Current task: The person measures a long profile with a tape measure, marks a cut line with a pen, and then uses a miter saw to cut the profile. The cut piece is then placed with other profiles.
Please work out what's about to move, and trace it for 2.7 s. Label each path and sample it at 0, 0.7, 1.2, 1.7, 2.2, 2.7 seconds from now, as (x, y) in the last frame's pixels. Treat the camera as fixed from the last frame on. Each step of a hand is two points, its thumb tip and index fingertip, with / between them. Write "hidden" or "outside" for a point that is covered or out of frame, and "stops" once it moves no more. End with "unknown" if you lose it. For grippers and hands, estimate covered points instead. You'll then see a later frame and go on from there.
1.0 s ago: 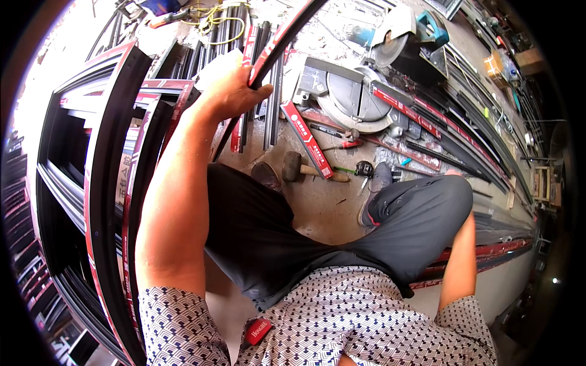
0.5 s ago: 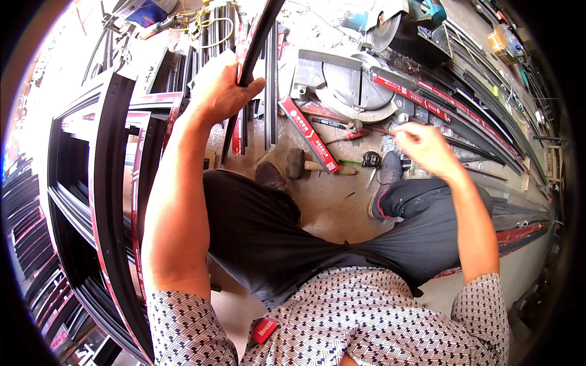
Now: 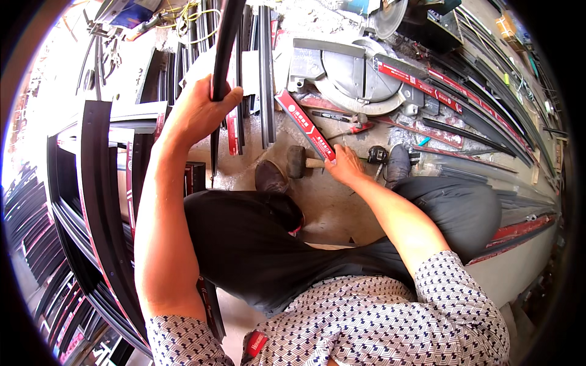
long black profile: (220, 82) (197, 89) (203, 81) (210, 69) (194, 52) (196, 48)
short profile with red label film: (307, 125) (303, 124) (299, 120) (308, 89) (361, 114) (357, 102)
left hand: (240, 92)/(224, 103) (228, 92)/(216, 105) (231, 85)/(216, 100) (241, 63)/(223, 84) (235, 47)/(222, 74) (237, 54)/(225, 80)
right hand: (326, 161)/(336, 149) (322, 160)/(331, 146) (310, 159)/(325, 152) (322, 133)/(323, 119) (369, 158)/(370, 159) (382, 158)/(367, 161)

